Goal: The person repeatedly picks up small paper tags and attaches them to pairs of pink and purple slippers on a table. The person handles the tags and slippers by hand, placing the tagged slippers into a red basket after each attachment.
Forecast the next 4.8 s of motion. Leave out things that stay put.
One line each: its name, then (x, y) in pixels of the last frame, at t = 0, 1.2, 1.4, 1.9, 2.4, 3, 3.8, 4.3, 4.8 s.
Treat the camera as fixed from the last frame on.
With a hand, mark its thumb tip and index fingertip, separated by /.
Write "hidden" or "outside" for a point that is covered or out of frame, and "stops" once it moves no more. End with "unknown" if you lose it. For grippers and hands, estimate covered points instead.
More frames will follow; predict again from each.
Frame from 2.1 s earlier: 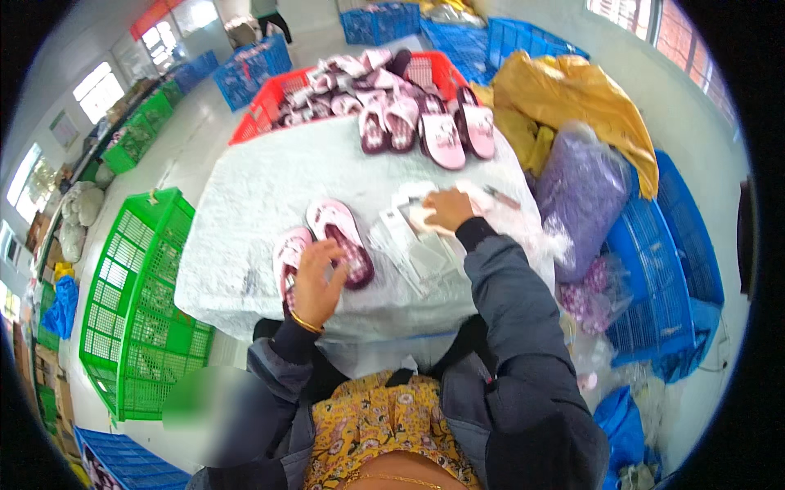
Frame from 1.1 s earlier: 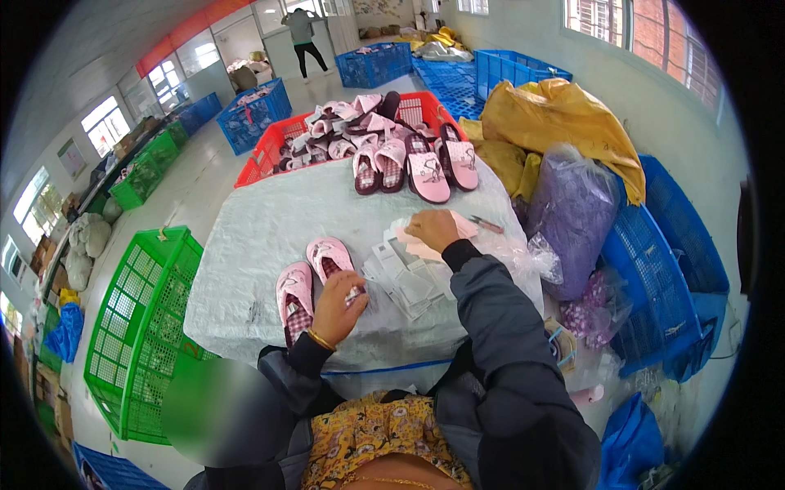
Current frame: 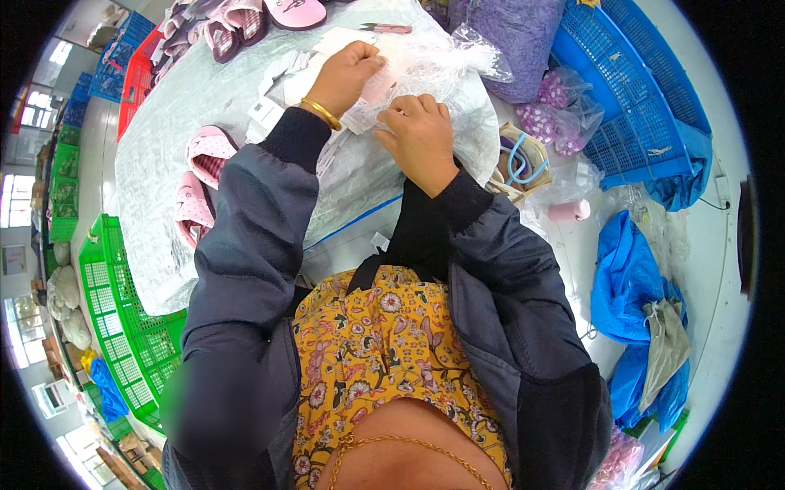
pink paper hang tag: (375, 88) (370, 136) (369, 153) (348, 137) (351, 138) (364, 142) (353, 241) hidden hidden
thin clear plastic tag fastener: hidden (397, 175) (392, 171) (367, 181) (358, 187) (364, 183) (379, 220) (349, 207) (352, 203)
left hand: (379, 61)/(378, 64) (357, 132)/(359, 129) (354, 151)/(358, 148) (334, 136)/(340, 124) (336, 139)/(339, 128) (346, 143)/(352, 134) (360, 214)/(354, 212) (341, 207)/(337, 202) (262, 132)/(288, 104)
right hand: (385, 132)/(386, 126) (402, 157)/(398, 147) (393, 157)/(398, 132) (371, 179)/(370, 162) (360, 181)/(361, 171) (367, 178)/(364, 176) (371, 219)/(374, 208) (353, 211)/(353, 198) (357, 204)/(357, 200)

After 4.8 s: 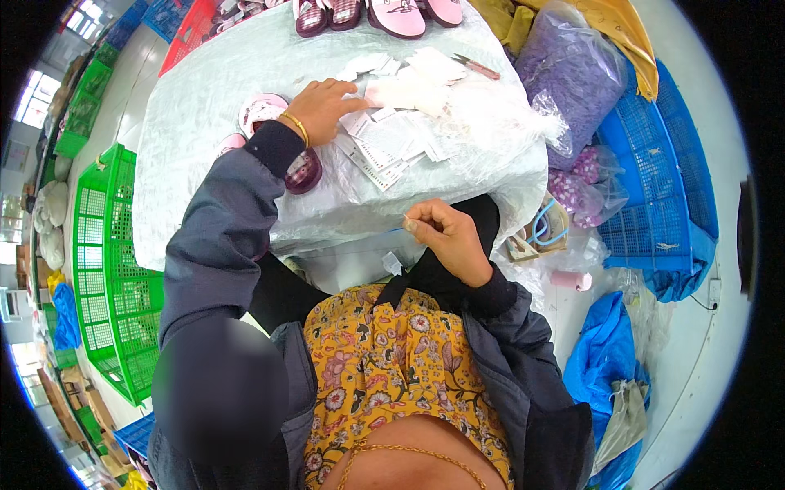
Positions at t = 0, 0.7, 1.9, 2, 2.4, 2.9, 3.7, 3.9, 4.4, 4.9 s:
white folded tag with QR code: (352, 116) (355, 111) (347, 191) (354, 196) (388, 213) (364, 242) (373, 235) (372, 233) (388, 220) (389, 251)
thin clear plastic tag fastener: (405, 223) (411, 227) (414, 163) (418, 163) (426, 165) (373, 231) (397, 196) (392, 206) (394, 208) (389, 216)
left hand: (329, 120)/(365, 103) (333, 112)/(350, 105) (340, 166)/(346, 155) (345, 173)/(351, 163) (372, 202)/(368, 203) (361, 187)/(373, 189) (376, 201)/(377, 196) (377, 199)/(377, 193) (380, 209)/(384, 205) (378, 208)/(379, 211)
right hand: (410, 225)/(410, 222) (415, 229)/(415, 227) (424, 174)/(424, 166) (425, 166)/(425, 159) (427, 166)/(428, 162) (378, 236)/(382, 228) (402, 198)/(405, 188) (396, 208)/(400, 191) (394, 213)/(396, 204) (401, 222)/(402, 208)

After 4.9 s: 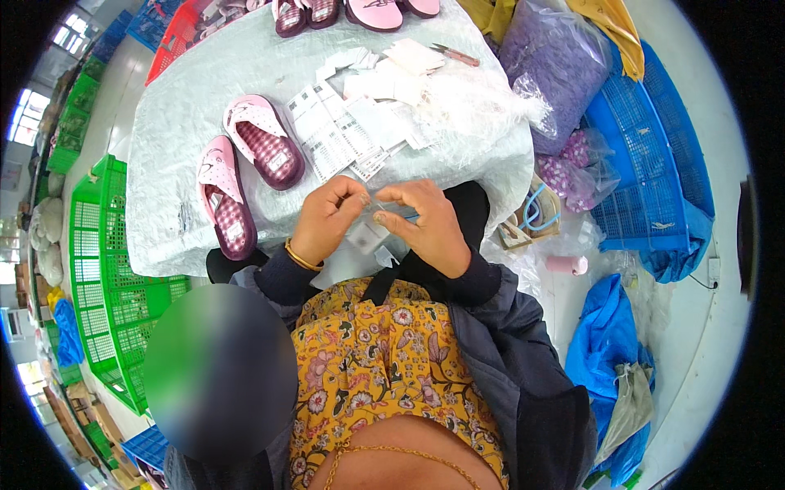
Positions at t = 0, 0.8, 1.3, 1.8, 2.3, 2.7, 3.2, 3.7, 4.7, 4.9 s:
white folded tag with QR code: (367, 235) (417, 237) (406, 241) (395, 235) (379, 238) (381, 236) (371, 240) (416, 225) (397, 236) (398, 236)
thin white printed label: hidden (372, 124) (359, 109) (369, 132) (370, 148) (366, 171) (356, 242) (409, 223) (381, 235) (382, 236)
thin clear plastic tag fastener: (373, 206) (402, 196) (390, 204) (373, 155) (366, 161) (369, 175) (372, 189) (391, 186) (378, 192) (380, 179)
left hand: (362, 199)/(364, 202) (351, 103)/(337, 102) (333, 93)/(325, 93) (346, 133)/(344, 125) (355, 156)/(355, 142) (355, 171)/(362, 169) (365, 180)/(365, 185) (332, 79)/(320, 73) (338, 91)/(319, 90) (324, 86)/(310, 100)
right hand: (385, 211)/(385, 197) (403, 201)/(402, 187) (393, 207)/(391, 195) (376, 162)/(384, 135) (366, 163)/(375, 139) (374, 179)/(376, 167) (376, 195)/(379, 183) (392, 186)/(389, 182) (380, 192)/(380, 188) (383, 178)/(381, 174)

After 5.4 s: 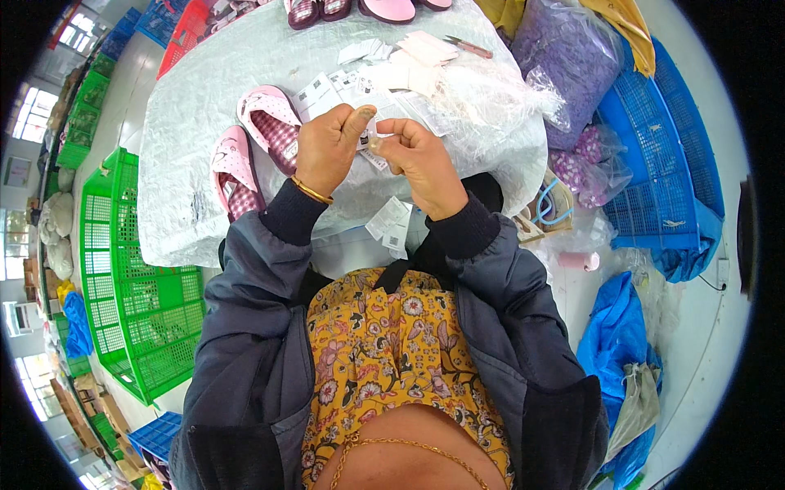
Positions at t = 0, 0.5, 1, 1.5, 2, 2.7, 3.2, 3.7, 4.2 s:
pink slipper with purple plaid insole (left foot): (235, 175) (235, 175) (235, 175) (235, 175) (250, 177) (265, 191) (272, 191) stops
pink slipper with purple plaid insole (right foot): (272, 126) (272, 126) (272, 126) (272, 126) (272, 126) (271, 143) (281, 142) stops
white folded tag with QR code: (395, 228) (384, 222) (362, 228) (318, 233) (307, 227) stops
thin white printed label: (383, 220) (375, 225) (364, 220) (340, 223) (328, 222) stops
small white paper tag: (365, 140) (367, 153) (360, 213) (352, 236) (338, 233) stops
thin clear plastic tag fastener: (373, 145) (374, 159) (361, 198) (319, 194) (287, 148) (284, 152) (289, 151) (285, 156) (284, 157)
left hand: (368, 110)/(360, 127) (359, 143)/(364, 152) (346, 183)/(346, 182) (263, 187)/(265, 169) (244, 140)/(254, 124) (255, 157)/(260, 141) (266, 152)/(273, 148) stops
right hand: (374, 144)/(375, 132) (379, 159)/(380, 155) (377, 212)/(379, 203) (319, 190)/(323, 189) (286, 148)/(288, 147) (282, 153)/(288, 148) (295, 163)/(298, 142) (291, 165)/(293, 147) (292, 163)/(290, 148)

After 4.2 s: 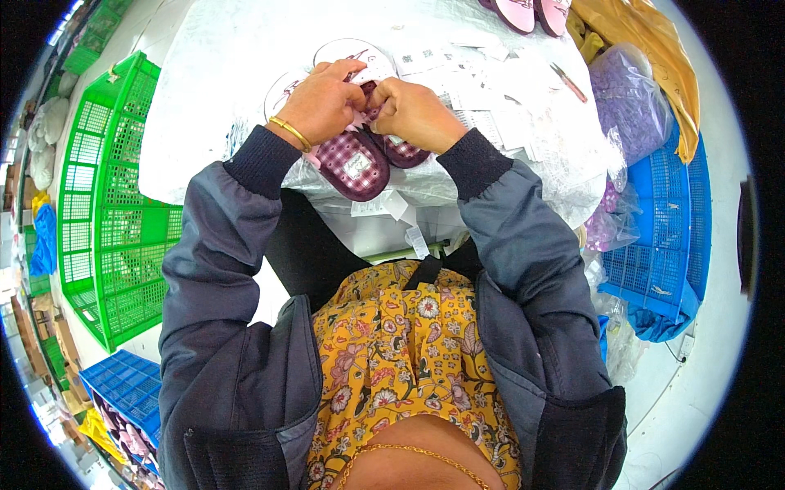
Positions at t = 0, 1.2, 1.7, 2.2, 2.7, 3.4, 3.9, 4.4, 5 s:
pink slipper with purple plaid insole (left foot): (340, 149) (342, 149) (335, 145) (334, 147) (332, 148) (334, 146) (336, 146) (331, 151) (323, 145)
pink paper hang tag: hidden hidden hidden hidden hidden hidden hidden (378, 169) (415, 168)
white folded tag with QR code: (372, 205) (365, 199) (407, 209) (405, 211) (403, 211) (403, 210) (383, 200) (417, 180) (359, 173)
thin white printed label: (394, 205) (394, 195) (376, 219) hidden hidden hidden hidden (369, 127) (339, 145)
thin clear plastic tag fastener: (367, 115) (364, 99) (353, 117) (348, 116) (346, 115) (363, 129) (353, 131) (399, 127) (368, 129)
left hand: (344, 107)/(359, 104) (351, 90)/(361, 81) (318, 123)/(331, 112) (322, 124)/(336, 111) (323, 124)/(336, 109) (325, 99)/(330, 87) (325, 89)/(324, 84) (327, 101)/(326, 92) (343, 127)/(349, 128)
right hand: (376, 125)/(377, 108) (367, 102)/(369, 96) (359, 116)/(357, 104) (357, 130)/(358, 110) (357, 126)/(359, 108) (382, 156)/(389, 140) (398, 214)/(403, 195) (427, 147)/(426, 132) (387, 146)/(389, 131)

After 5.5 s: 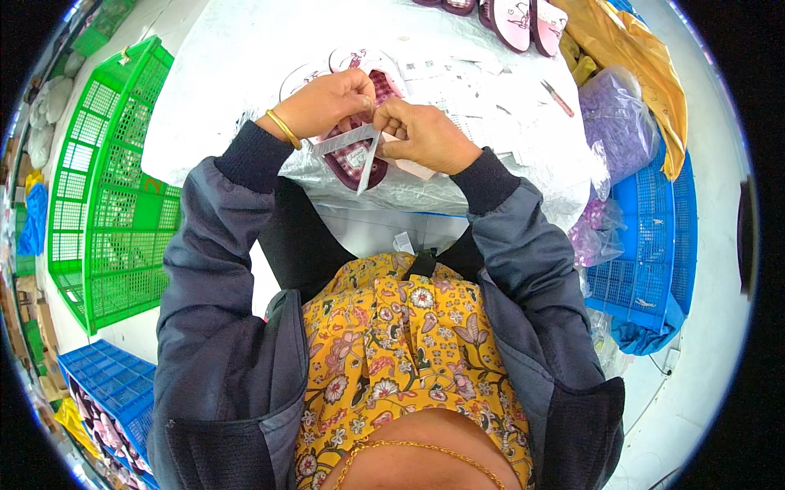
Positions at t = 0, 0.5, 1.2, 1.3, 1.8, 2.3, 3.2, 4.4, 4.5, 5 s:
pink slipper with purple plaid insole (left foot): (341, 141) (341, 141) (341, 141) (341, 141) (341, 141) (341, 141) (341, 141) (333, 111) (338, 108) outside
pink slipper with purple plaid insole (right foot): (378, 88) (378, 88) (378, 88) (378, 88) (378, 88) (378, 88) (378, 88) (372, 74) (370, 71) outside
pink paper hang tag: (415, 164) (401, 159) (407, 157) (408, 160) (399, 159) (400, 160) (399, 160) (405, 163) hidden hidden
white folded tag with QR code: (368, 165) (352, 145) (358, 149) (359, 145) (352, 156) (352, 157) (353, 163) (353, 146) (366, 146) hidden
left hand: (369, 102)/(367, 104) (366, 112)/(367, 114) (371, 112)/(373, 114) (375, 110)/(376, 112) (374, 122)/(379, 119) (374, 124)/(376, 116) (373, 120)/(374, 113) (281, 93)/(280, 87) (271, 97)/(269, 92) (272, 117)/(272, 112)
right hand: (381, 148)/(379, 127) (387, 133)/(388, 122) (393, 123)/(401, 119) (393, 126)/(404, 122) (392, 123)/(394, 120) (387, 127)/(391, 123) (392, 127)/(392, 125) (344, 110)/(348, 90) (354, 104)/(356, 85) outside

